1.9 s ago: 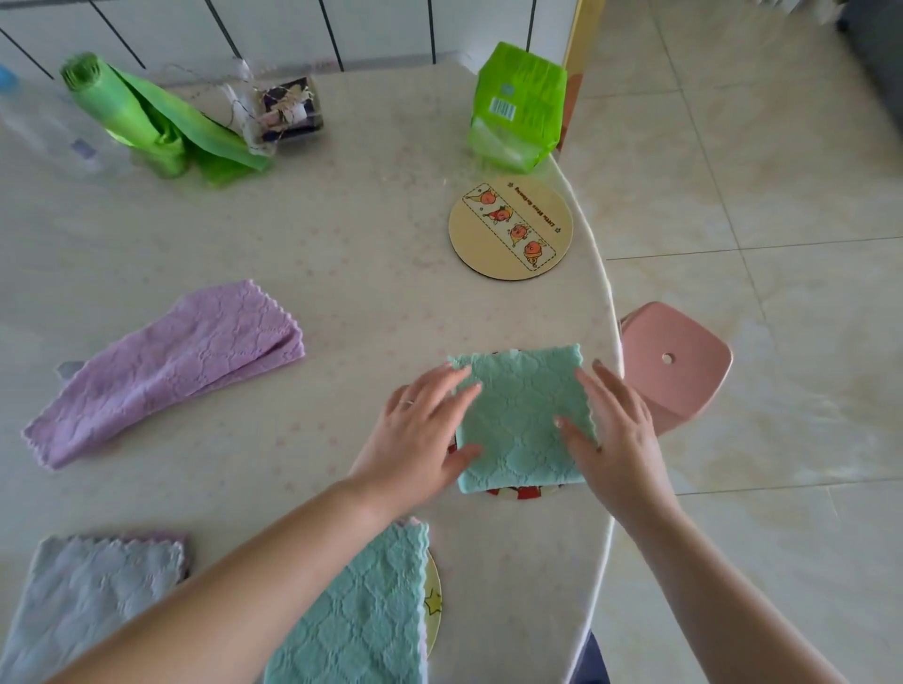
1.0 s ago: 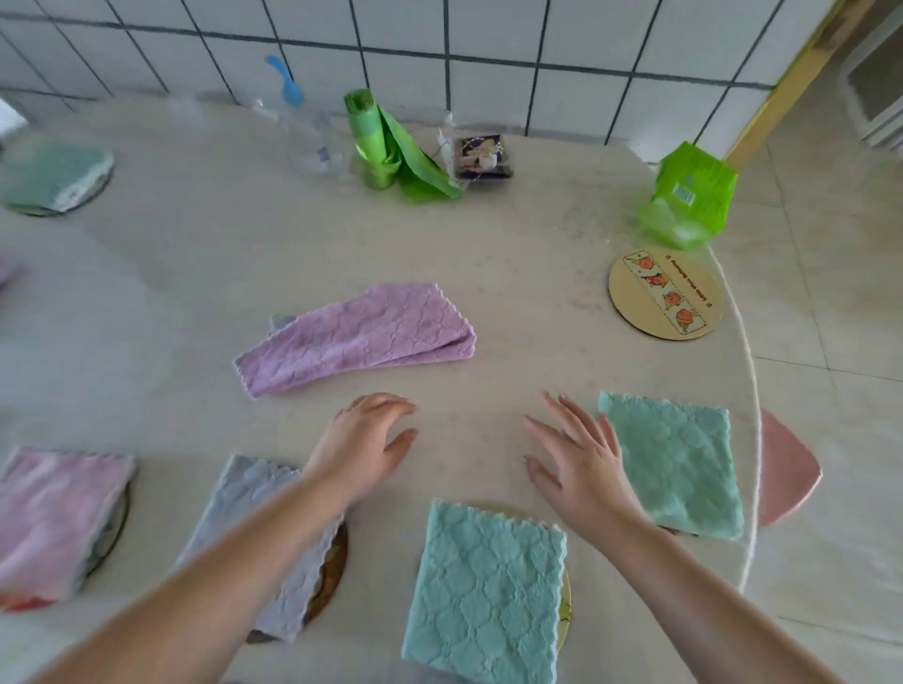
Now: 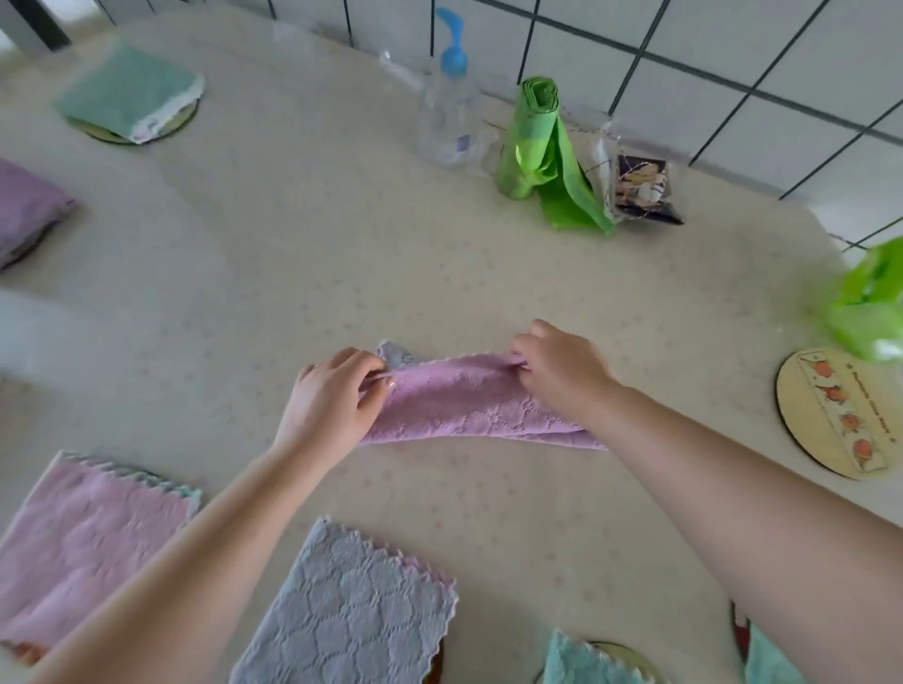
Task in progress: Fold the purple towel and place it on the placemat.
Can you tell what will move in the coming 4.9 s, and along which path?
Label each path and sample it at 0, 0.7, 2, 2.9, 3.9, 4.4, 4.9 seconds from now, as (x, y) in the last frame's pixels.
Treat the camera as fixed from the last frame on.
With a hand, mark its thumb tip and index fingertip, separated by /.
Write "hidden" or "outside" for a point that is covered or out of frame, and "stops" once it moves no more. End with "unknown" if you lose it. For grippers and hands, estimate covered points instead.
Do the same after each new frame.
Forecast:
purple towel: (459, 401) (586, 155) (510, 435) (517, 425) (505, 419) (497, 425) (492, 433)
left hand: (382, 384)/(379, 379) outside (406, 361)/(412, 340) (424, 348)/(418, 321) (483, 483)/(493, 469) (452, 462)/(459, 461) (414, 422)/(428, 417)
right hand: (520, 364)/(517, 360) (851, 120)/(890, 111) (642, 431)/(647, 433) (653, 398)/(656, 380) (554, 422)/(542, 395) (548, 384)/(526, 376) (564, 475)/(549, 464)

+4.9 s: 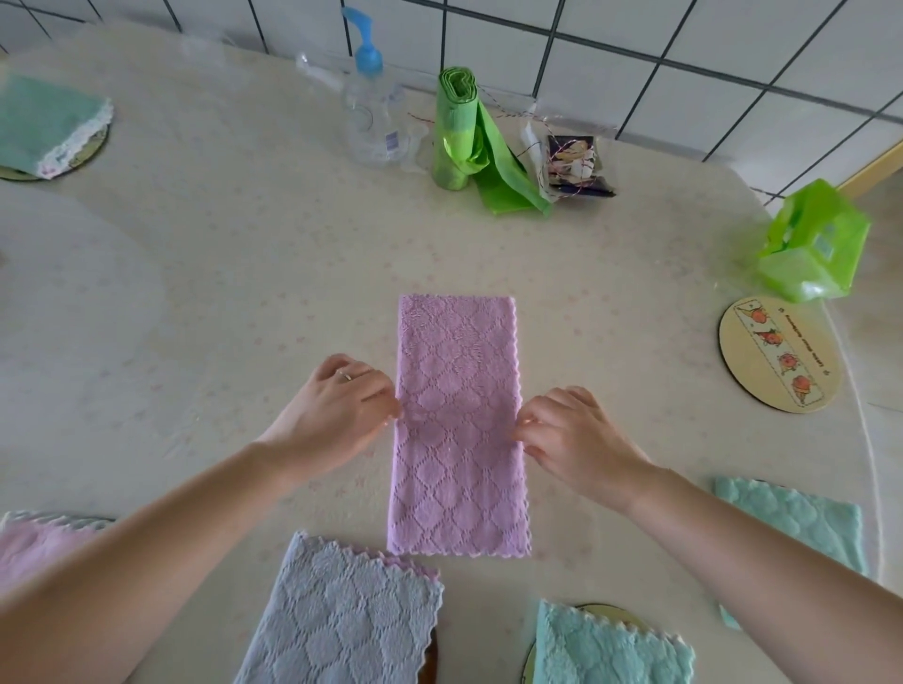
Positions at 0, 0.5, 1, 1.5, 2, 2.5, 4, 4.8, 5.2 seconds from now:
purple towel: (459, 423) (459, 424) (456, 461) (460, 419) (462, 419) (459, 413) (767, 509) (801, 356) (795, 351)
left hand: (379, 425)/(392, 418) (386, 449)/(405, 449) (387, 490)/(398, 488) (392, 434)/(397, 452) (427, 445)/(426, 387) (448, 435)/(447, 392) (685, 495)/(711, 482) (740, 361)/(770, 331) (736, 350)/(741, 323)
right hand: (532, 453)/(516, 445) (518, 452)/(513, 455) (525, 506)/(521, 516) (522, 437)/(524, 447) (503, 446)/(499, 391) (474, 437)/(473, 395) (819, 503)/(824, 476) (825, 398)/(808, 349) (820, 383)/(818, 345)

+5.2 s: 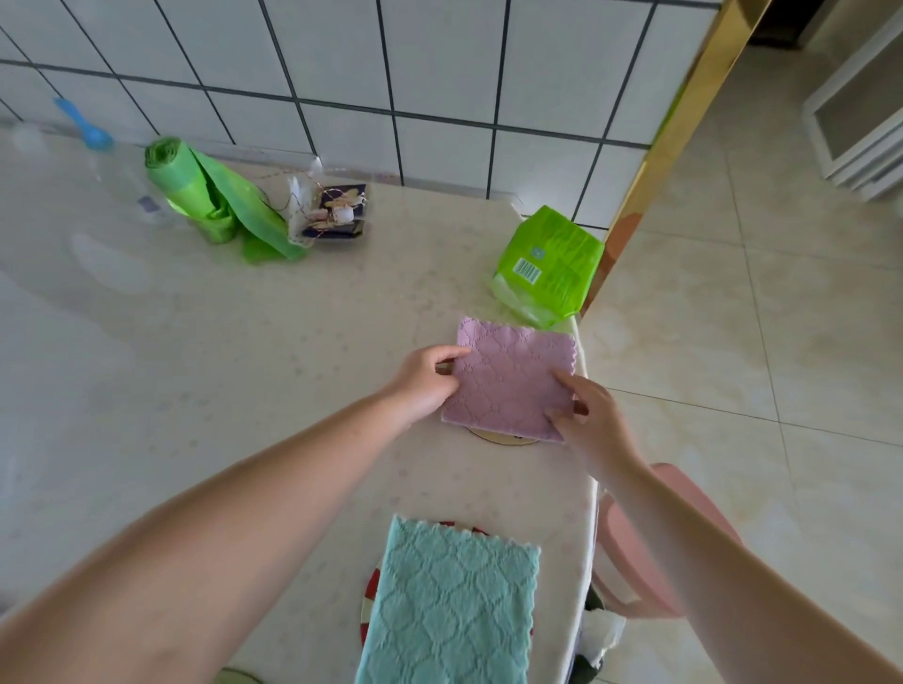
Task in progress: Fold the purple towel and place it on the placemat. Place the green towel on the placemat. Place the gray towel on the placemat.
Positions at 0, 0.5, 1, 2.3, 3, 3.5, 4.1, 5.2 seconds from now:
left hand: (452, 382)/(469, 354) (443, 406)/(444, 374) (375, 577)/(378, 567) (155, 680)/(167, 649) outside outside outside outside
right hand: (548, 412)/(551, 372) (565, 436)/(562, 400) (522, 630)/(526, 570) outside outside outside outside outside

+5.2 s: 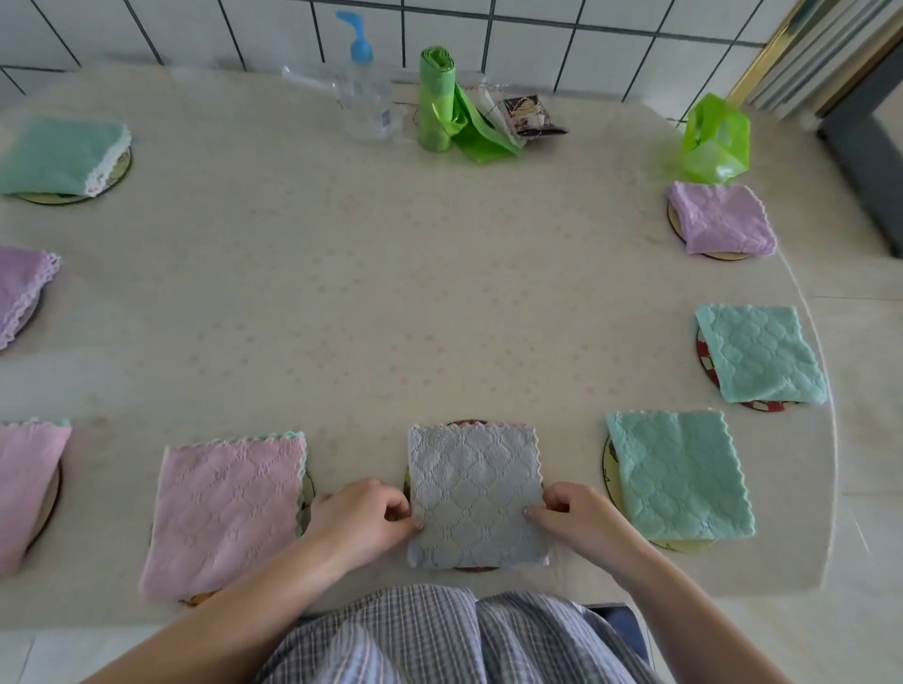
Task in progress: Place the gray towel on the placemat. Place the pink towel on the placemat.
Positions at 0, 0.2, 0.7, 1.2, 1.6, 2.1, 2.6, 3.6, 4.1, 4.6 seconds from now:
gray towel: (476, 495) (476, 496) (497, 483) stops
pink towel: (226, 513) (226, 513) (226, 513) (249, 511) (241, 522) (249, 519) stops
pink towel: (24, 487) (24, 487) (24, 487) (24, 487) (24, 487) (24, 487) (24, 487) outside outside outside
left hand: (426, 511)/(403, 525) (422, 512)/(407, 519) (179, 504)/(178, 497) (168, 541)/(147, 561) (164, 541)/(118, 558) (125, 528)/(127, 509) outside outside outside outside
right hand: (525, 508)/(551, 521) (533, 480)/(550, 475) (352, 496)/(348, 477) (280, 517)/(303, 544) (274, 537)/(300, 556) (282, 465)/(286, 474) (60, 488)/(53, 497) (4, 529)/(2, 547) outside/(11, 476) outside/(42, 462)

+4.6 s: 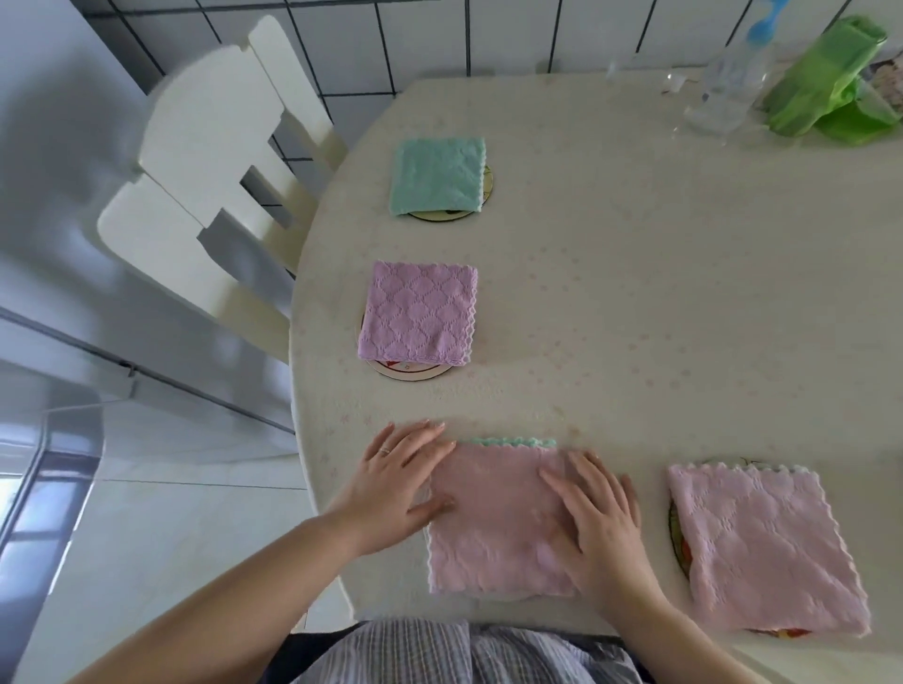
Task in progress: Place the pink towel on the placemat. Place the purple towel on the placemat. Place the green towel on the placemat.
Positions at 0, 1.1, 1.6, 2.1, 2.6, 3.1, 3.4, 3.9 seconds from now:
pink towel: (501, 518) (488, 486) (488, 486) hidden hidden hidden hidden hidden
purple towel: (419, 313) (435, 327) (431, 344) stops
left hand: (454, 494)/(449, 437) (388, 273)/(383, 275) (385, 277)/(373, 278) (405, 190)/(403, 178) (399, 183)/(402, 164) (401, 182)/(407, 164) (430, 186)/(430, 176) (430, 183)/(435, 162)
right hand: (541, 515)/(540, 471) (407, 348)/(407, 330) (409, 354)/(395, 344) (458, 199)/(463, 190) (469, 165)/(482, 161) (473, 178)/(482, 161) (434, 181)/(449, 162) (449, 185)/(475, 165)

